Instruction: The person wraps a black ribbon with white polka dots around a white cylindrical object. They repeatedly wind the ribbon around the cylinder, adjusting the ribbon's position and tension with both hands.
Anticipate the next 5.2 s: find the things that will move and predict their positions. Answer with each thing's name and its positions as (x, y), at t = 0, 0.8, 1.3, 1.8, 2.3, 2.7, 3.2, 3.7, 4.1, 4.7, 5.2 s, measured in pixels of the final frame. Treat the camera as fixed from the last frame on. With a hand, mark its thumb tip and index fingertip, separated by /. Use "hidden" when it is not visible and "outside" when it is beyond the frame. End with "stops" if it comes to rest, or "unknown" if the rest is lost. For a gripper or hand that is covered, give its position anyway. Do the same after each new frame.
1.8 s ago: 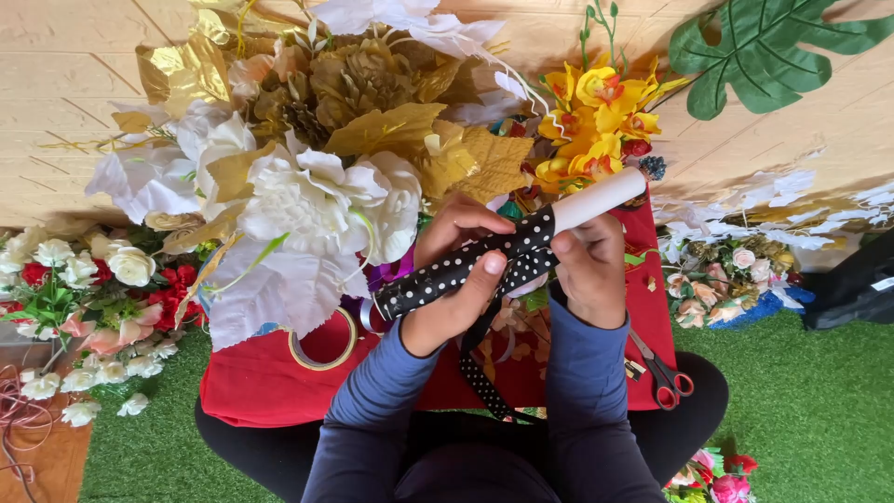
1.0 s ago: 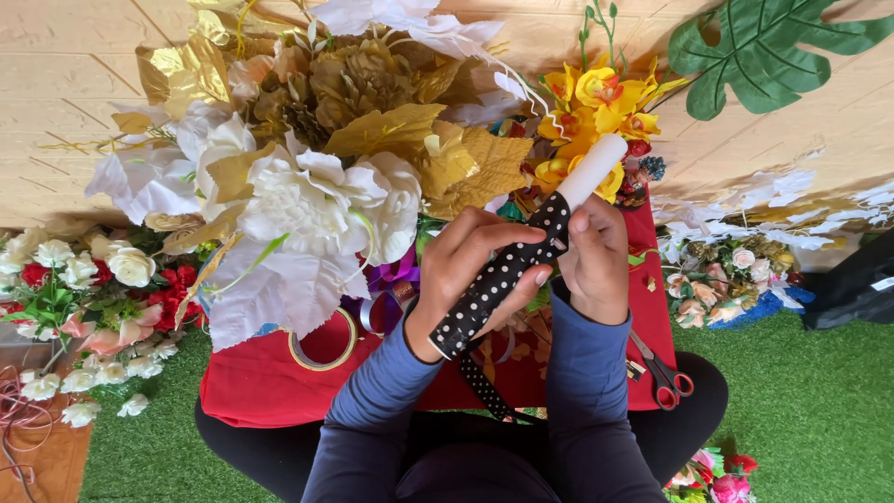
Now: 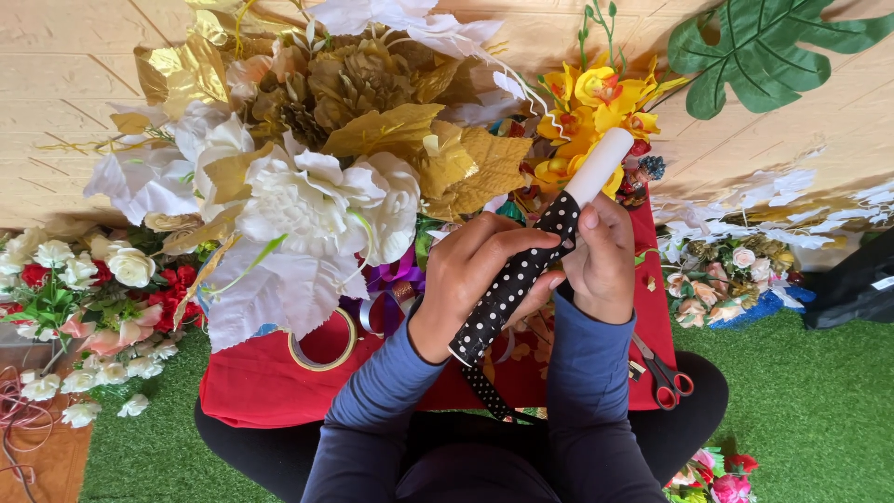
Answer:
white cylindrical tube: (542, 247) (553, 244) (560, 253) (564, 258) (548, 263) (548, 261) (563, 242) (564, 237) (578, 255) (596, 307) (600, 314)
black polka dot ribbon: (515, 282) (525, 279) (532, 285) (536, 291) (528, 284) (527, 280) (554, 256) (554, 253) (562, 265) (599, 283) (595, 287)
left hand: (554, 267)/(557, 235) (568, 300)/(570, 233) (540, 366)/(561, 244) (527, 266)/(566, 223) (532, 260)/(531, 310) (526, 257)/(534, 311) (537, 265)/(548, 290) (554, 277)/(547, 268) (525, 256)/(552, 278) (577, 302)/(570, 319) (579, 307)/(583, 324)
right hand: (589, 206)/(557, 206) (597, 208)/(564, 210) (606, 226)/(574, 215) (605, 236)/(574, 231) (575, 255)/(561, 241) (593, 257)/(573, 239) (600, 246)/(590, 244) (604, 250)/(595, 262) (633, 251)/(619, 247) (614, 242)/(596, 237) (603, 238)/(589, 231)

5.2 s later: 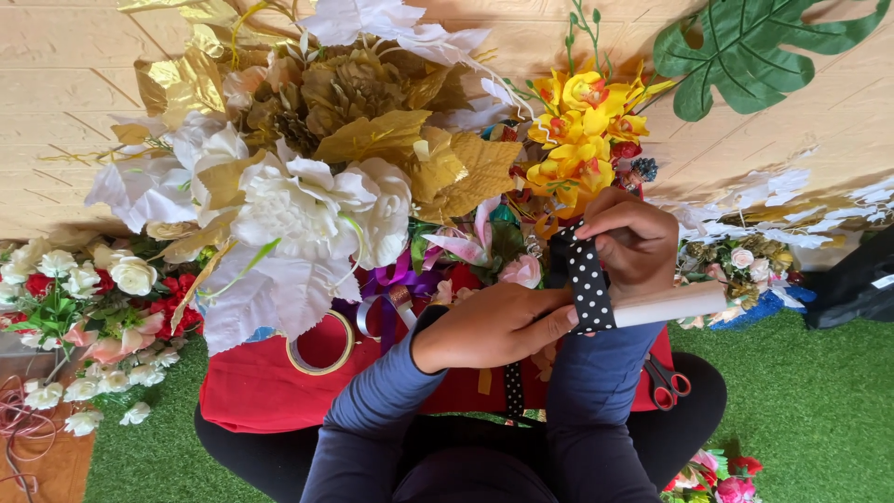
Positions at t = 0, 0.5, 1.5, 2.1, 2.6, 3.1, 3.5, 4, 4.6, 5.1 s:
white cylindrical tube: (594, 314) (595, 304) (555, 237) (557, 233) (562, 234) (557, 229) (558, 229) (557, 229) (556, 227) (549, 225)
black polka dot ribbon: (588, 288) (590, 280) (548, 247) (549, 244) (553, 245) (550, 240) (551, 240) (550, 240) (549, 237) (543, 235)
left hand: (572, 308)/(577, 325) (574, 300)/(568, 325) (522, 250)/(549, 264) (540, 252)/(544, 244) (549, 261)/(548, 246) (553, 256)/(545, 240) (553, 257)/(543, 237) (552, 258)/(542, 236) (553, 256)/(539, 238) (550, 252)/(533, 237)
right hand: (595, 239)/(582, 234) (599, 228)/(591, 225) (594, 226)/(595, 218) (605, 232)/(596, 228) (605, 227)/(594, 207) (595, 215)/(587, 204) (596, 213)/(587, 199) (596, 213)/(588, 197) (594, 212)/(586, 195) (580, 203)/(569, 196)

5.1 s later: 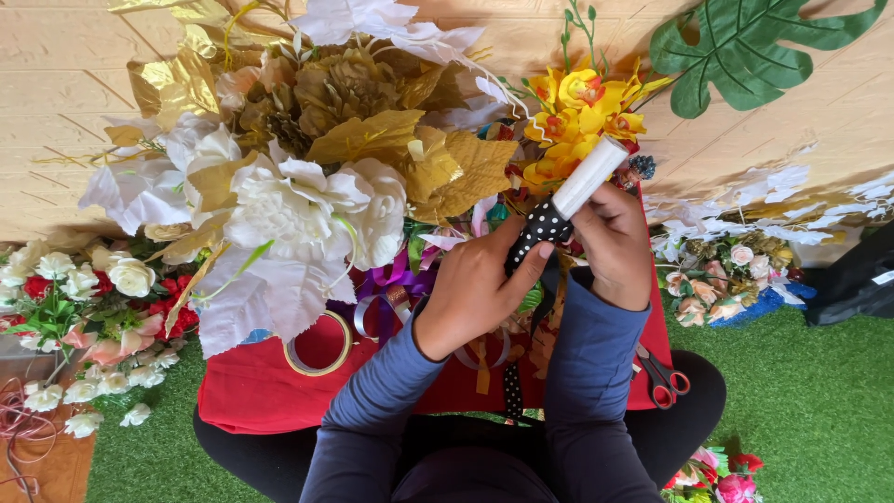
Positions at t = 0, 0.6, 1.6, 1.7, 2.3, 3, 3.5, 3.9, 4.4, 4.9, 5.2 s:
white cylindrical tube: (546, 224) (526, 217) (551, 241) (554, 240) (552, 240) (559, 254) (568, 274) (582, 299) (583, 300) (595, 317) (596, 317)
black polka dot ribbon: (541, 233) (527, 229) (548, 253) (550, 252) (550, 251) (560, 264) (571, 281) (589, 289) (602, 287) (602, 294) (613, 292)
left hand: (547, 251)/(531, 236) (514, 233)/(525, 252) (547, 262)/(545, 242) (544, 266)/(541, 231) (532, 254)/(552, 242) (541, 268)/(559, 252) (550, 281)/(574, 271) (575, 310)/(583, 318) (583, 318)/(594, 317) (595, 335)/(601, 311) (588, 333)/(603, 318)
right hand: (578, 201)/(567, 195) (576, 215)/(572, 208) (605, 258)/(601, 255) (607, 259)/(599, 257) (605, 259)/(592, 257) (604, 249)/(583, 220) (588, 268)/(572, 248) (593, 253)/(581, 256) (626, 246)/(614, 248) (616, 253)/(604, 244) (632, 258)/(612, 248)

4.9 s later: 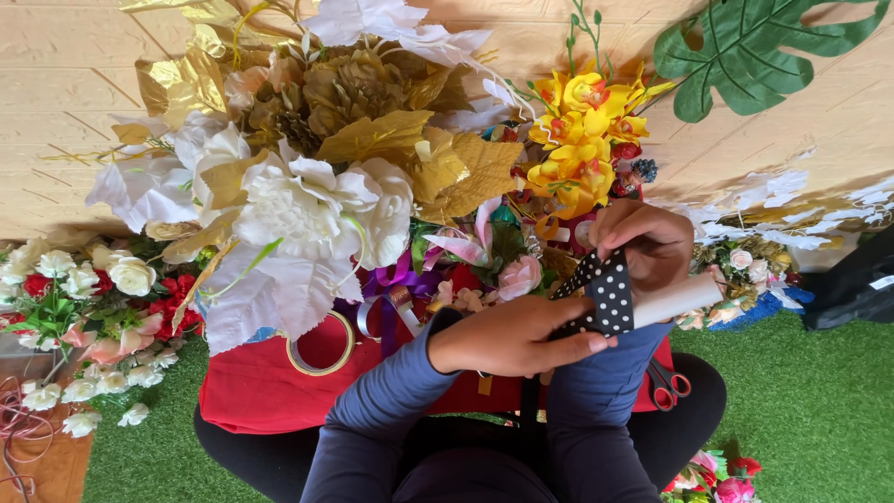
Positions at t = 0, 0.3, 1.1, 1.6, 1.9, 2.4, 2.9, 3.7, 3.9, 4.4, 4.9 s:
white cylindrical tube: (598, 319) (599, 319) (594, 318) (594, 313) (594, 320) (596, 325) (564, 268) (476, 216) (478, 216) (496, 222) (490, 218)
black polka dot ribbon: (605, 296) (616, 294) (607, 294) (604, 295) (590, 308) (591, 308) (561, 269) (480, 236) (482, 236) (496, 242) (493, 239)
left hand: (598, 337)/(604, 313) (591, 334)/(605, 320) (589, 337)/(600, 322) (593, 336)/(599, 312) (590, 341)/(585, 324) (592, 349)/(574, 339) (562, 296)/(568, 306) (456, 220)/(515, 217) (459, 221)/(516, 216) (485, 224)/(533, 227) (480, 223)/(525, 222)
right hand: (618, 255)/(606, 246) (634, 260)/(614, 250) (616, 266)/(581, 248) (607, 268)/(574, 247) (588, 279)/(544, 256) (580, 266)/(556, 260) (619, 231)/(604, 229) (575, 247)/(551, 232) (554, 249)/(531, 231) (531, 256)/(507, 239) (524, 249)/(509, 236)

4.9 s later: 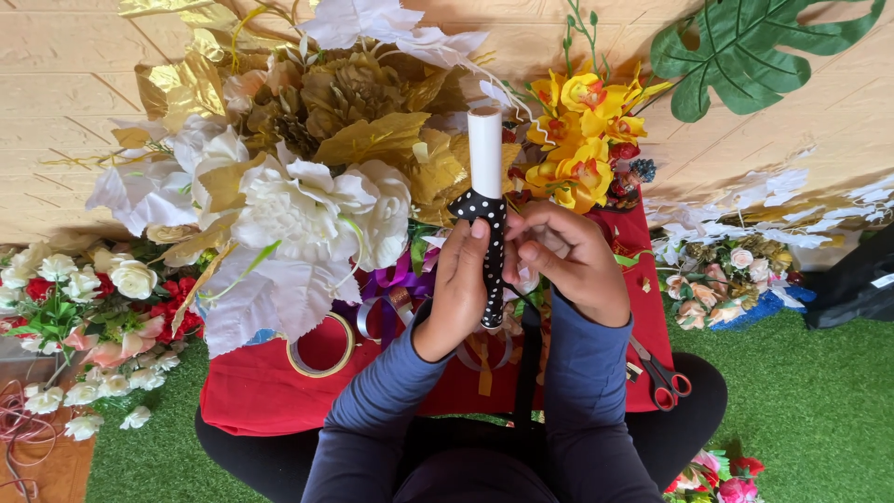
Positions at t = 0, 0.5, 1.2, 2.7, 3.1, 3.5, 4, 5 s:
white cylindrical tube: (487, 219) (503, 223) (511, 222) (529, 230) stops
black polka dot ribbon: (490, 240) (503, 235) (505, 226) (523, 232) stops
left hand: (477, 224)/(522, 223) (499, 226)/(533, 229) (510, 234)/(535, 227) (536, 242)/(548, 256) (540, 241)/(551, 258) (535, 244)/(553, 240) (537, 247)/(555, 235) (535, 241)/(552, 228)
right hand: (521, 250)/(506, 237) (522, 240)/(513, 237) (521, 240)/(523, 247) (532, 231)/(536, 242) (533, 232)/(535, 244) (527, 230)/(530, 242) (532, 232)/(537, 243) (532, 218)/(534, 231)

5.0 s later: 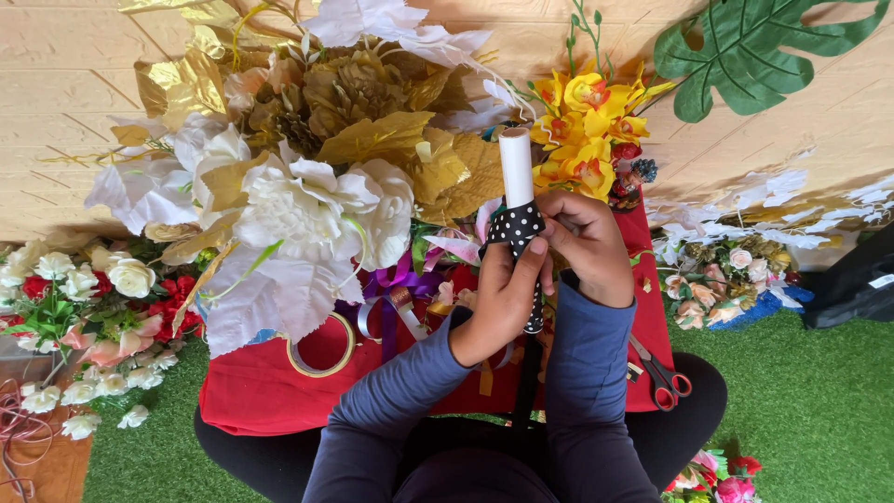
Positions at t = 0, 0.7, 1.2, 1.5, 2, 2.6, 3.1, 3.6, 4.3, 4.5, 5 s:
white cylindrical tube: (524, 231) (521, 228) (523, 228) (515, 229) (539, 249) (557, 268) (569, 260) (547, 249) (547, 242) stops
black polka dot ribbon: (518, 232) (515, 228) (518, 228) (510, 233) (534, 254) (545, 289) (565, 264) (546, 249) stops
left hand: (537, 242)/(554, 229) (535, 235)/(549, 220) (534, 239)/(550, 226) (526, 238)/(541, 212) (551, 256)/(567, 283) (552, 292)/(570, 292) (565, 280)/(580, 274) (550, 264)/(554, 275) (541, 251)/(546, 281) (538, 247)/(544, 284) (543, 250)/(552, 283)
right hand: (533, 220)/(536, 232) (533, 215)/(532, 226) (534, 216)/(536, 229) (560, 209)/(552, 221) (577, 246)/(529, 201) (597, 260)/(533, 243) (608, 246)/(565, 222) (588, 258)/(567, 211) (572, 234)/(580, 219) (579, 237)/(586, 225) (570, 253)/(584, 230)

